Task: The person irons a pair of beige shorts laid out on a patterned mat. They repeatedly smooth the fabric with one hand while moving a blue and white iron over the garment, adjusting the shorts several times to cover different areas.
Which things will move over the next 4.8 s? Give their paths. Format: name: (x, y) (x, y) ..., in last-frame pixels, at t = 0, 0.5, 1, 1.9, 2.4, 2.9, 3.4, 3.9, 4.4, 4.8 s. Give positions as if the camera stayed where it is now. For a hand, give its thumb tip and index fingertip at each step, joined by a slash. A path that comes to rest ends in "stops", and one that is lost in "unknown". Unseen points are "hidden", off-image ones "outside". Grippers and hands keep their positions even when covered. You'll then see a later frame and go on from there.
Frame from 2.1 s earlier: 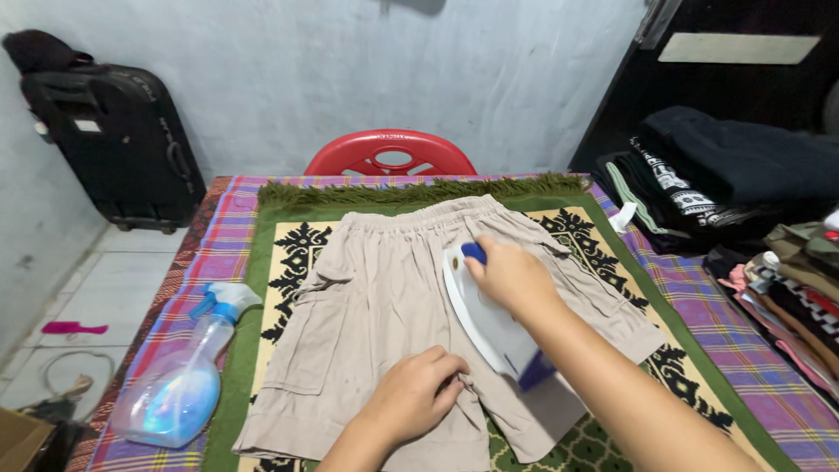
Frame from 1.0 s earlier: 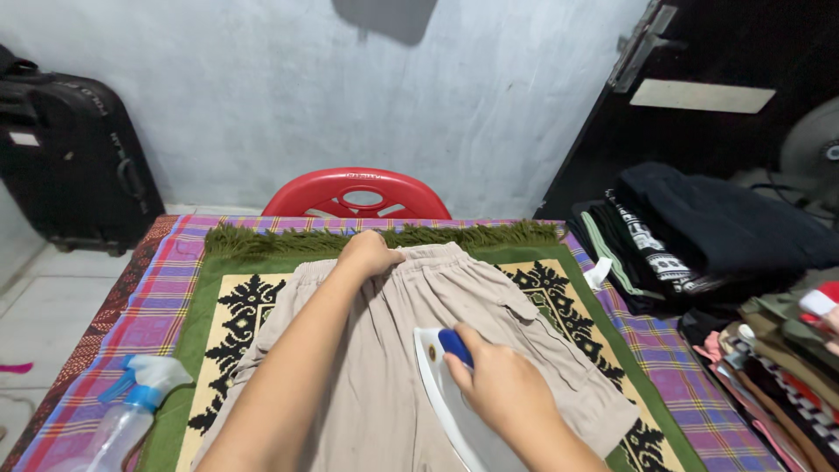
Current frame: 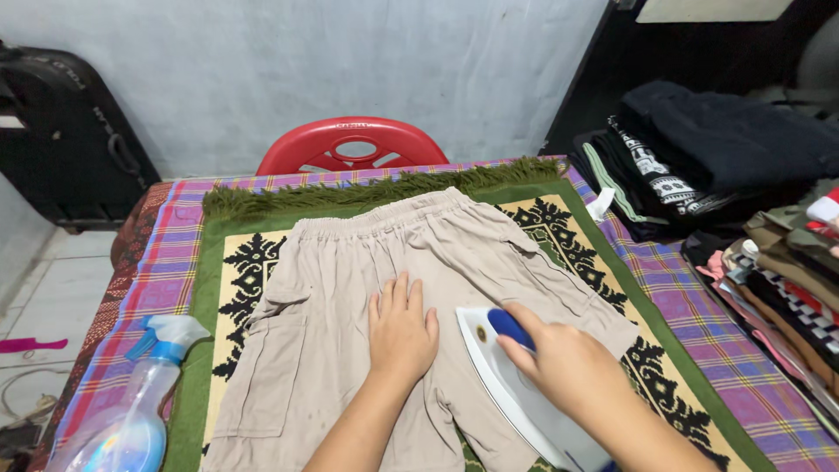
blue and white iron: (535, 387) (483, 323) (536, 385) (542, 423) (501, 328) (525, 381) (513, 370) (533, 439) (562, 444) (737, 458)
left hand: (432, 313)/(416, 280) (427, 315)/(413, 283) (423, 315)/(413, 284) (418, 317)/(412, 286) (421, 315)/(414, 285) (418, 315)/(413, 287) (421, 314)/(416, 287) (418, 312)/(413, 285) (416, 309)/(409, 287) (438, 323)/(441, 310)
right hand: (502, 343)/(506, 306) (449, 280)/(461, 259) (500, 337)/(507, 306) (508, 377)/(511, 339) (464, 285)/(478, 265) (495, 337)/(508, 313) (480, 333)/(493, 306) (500, 411)/(509, 376) (532, 413)/(543, 379) (717, 399)/(745, 383)

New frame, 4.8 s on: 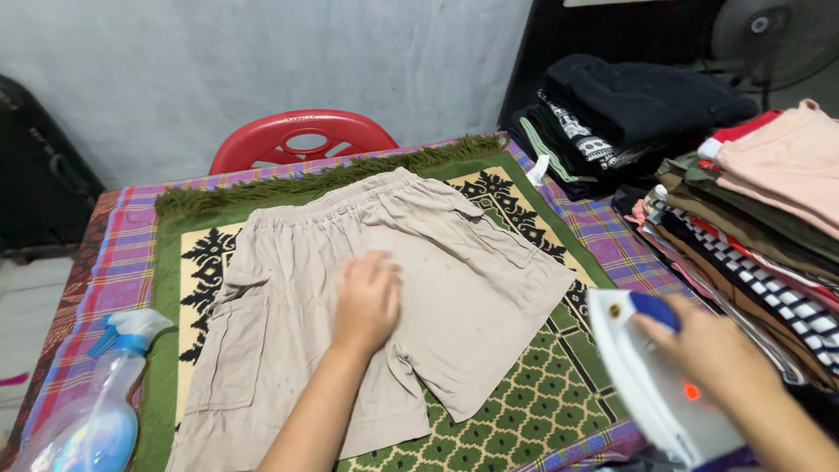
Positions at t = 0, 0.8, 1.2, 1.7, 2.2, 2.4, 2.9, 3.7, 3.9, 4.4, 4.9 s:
blue and white iron: (669, 376) (682, 317) (682, 317) (682, 317) (682, 317) (682, 317) (682, 317) (603, 389) (564, 351) (576, 369) (536, 327)
beige cargo shorts: (364, 309) (360, 313) (378, 327) (383, 336) (375, 330) (378, 324) (383, 329) stops
left hand: (394, 287)/(396, 274) (441, 415)/(453, 394) (424, 455)/(433, 438) (485, 271)/(501, 266) (494, 223)/(494, 223) (503, 221)/(505, 219) (488, 275)/(494, 261) (430, 337)/(430, 325) (428, 337)/(426, 325) stops
right hand: (637, 320)/(662, 306) (542, 270)/(559, 266) (591, 315)/(605, 312) (594, 324)/(597, 326) (599, 318)/(601, 319) (601, 318)/(605, 313) (687, 247)/(714, 228) (573, 332)/(578, 312) (532, 291)/(547, 280) (534, 308)/(548, 296) (503, 267)/(519, 259)

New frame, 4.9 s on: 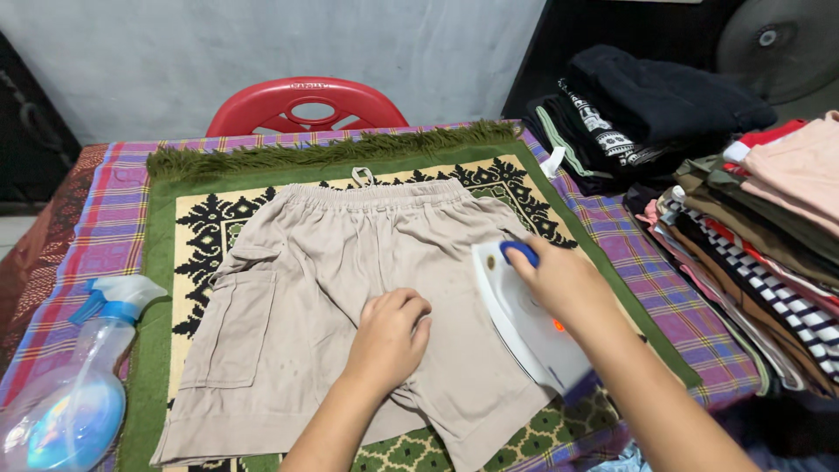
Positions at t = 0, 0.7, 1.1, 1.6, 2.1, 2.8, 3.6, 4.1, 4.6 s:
blue and white iron: (535, 317) (559, 396) (487, 307) (573, 384) (509, 316) (483, 305) (516, 316) (549, 375) (493, 308)
left hand: (425, 323)/(426, 313) (422, 325)/(422, 310) (409, 310)/(397, 286) (392, 298)/(380, 267) (381, 289)/(381, 273) stops
right hand: (511, 254)/(525, 248) (528, 341)/(528, 319) (457, 253)/(467, 244) (536, 324)/(548, 315) (470, 263)/(474, 252) (450, 250)/(463, 245) (488, 258)/(502, 253) (518, 338)/(523, 310) (456, 250)/(471, 246)

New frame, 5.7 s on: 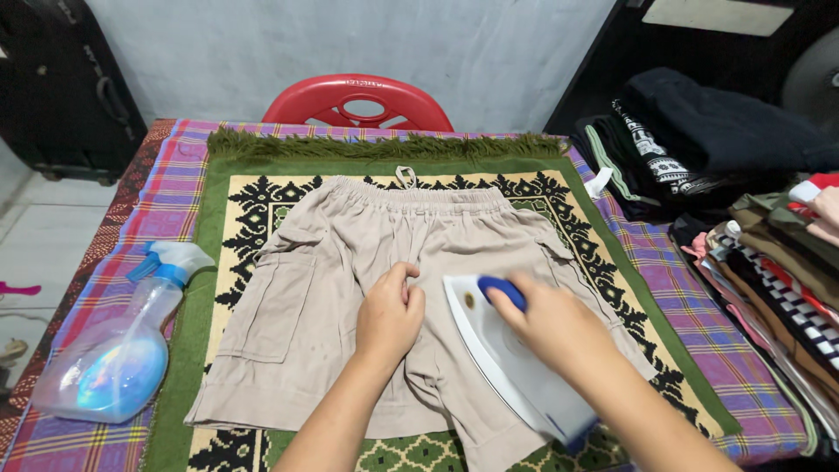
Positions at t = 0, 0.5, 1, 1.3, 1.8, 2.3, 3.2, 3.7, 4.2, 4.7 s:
blue and white iron: (518, 354) (545, 351) (567, 377) (581, 391) (553, 354) (518, 391) (509, 399) (510, 362) (544, 352) (539, 403)
right hand: (492, 294)/(506, 286) (531, 286)/(545, 290) (544, 312)/(559, 307) (566, 325)/(584, 318) (534, 290)/(542, 284) (496, 335)/(506, 326) (491, 339)/(499, 326) (492, 301)/(509, 294) (531, 283)/(548, 287) (539, 365)/(540, 344)

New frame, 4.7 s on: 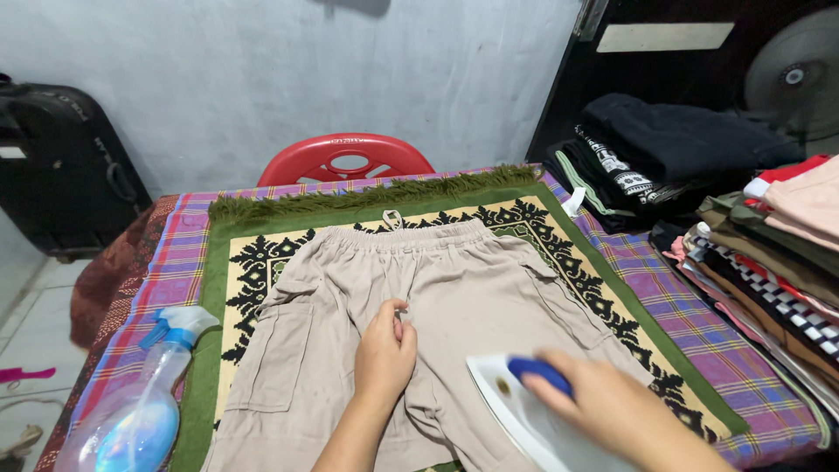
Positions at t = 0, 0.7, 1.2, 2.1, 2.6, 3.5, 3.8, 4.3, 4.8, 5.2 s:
blue and white iron: (551, 426) (650, 379) (714, 348) (736, 349) (736, 349) (736, 349) (736, 349) (746, 355) (517, 416) (450, 402)
beige cargo shorts: (400, 351) (400, 351) (413, 353) (384, 407) (403, 421) (400, 411) (387, 417) (374, 420) stops
left hand: (407, 326)/(403, 309) (360, 355)/(354, 335) (249, 431)/(213, 421) outside (364, 304)/(354, 301) (433, 258)/(409, 262) (428, 254)/(408, 258) (401, 275)/(386, 267) (367, 296)/(355, 286) (361, 289)/(355, 280)
right hand: (536, 386)/(537, 364) (674, 365)/(691, 344) (671, 305)/(687, 281) outside/(529, 461) (551, 372)/(558, 337) (535, 390)/(564, 342) (609, 348)/(628, 306) (745, 310)/(749, 319) (494, 371)/(490, 331) (426, 355)/(424, 316)

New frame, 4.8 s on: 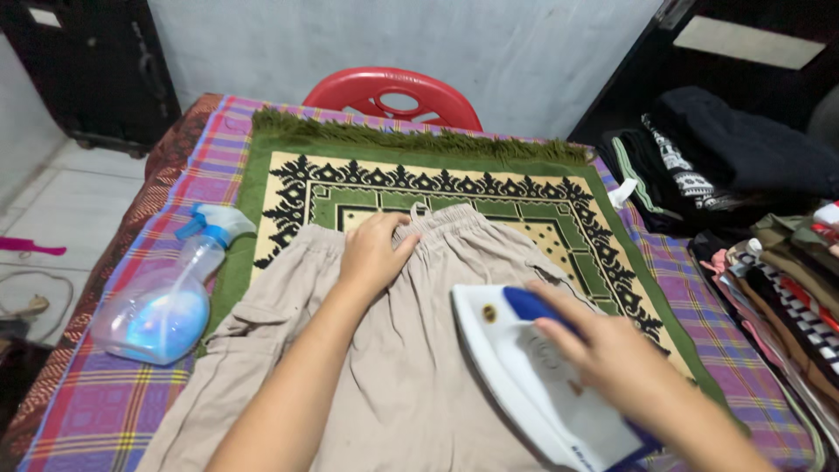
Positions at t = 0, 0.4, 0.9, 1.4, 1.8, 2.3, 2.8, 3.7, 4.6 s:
blue and white iron: (551, 374) (489, 347) (537, 395) (484, 329) (528, 369) (509, 343) (531, 348) (531, 352) (531, 371)
right hand: (538, 328)/(538, 291) (476, 298)/(477, 262) (527, 354)/(528, 305) (473, 279)/(480, 249) (516, 322)/(521, 282) (497, 296)/(501, 265) (523, 300)/(530, 268) (525, 305)/(531, 276) (518, 325)/(520, 290)

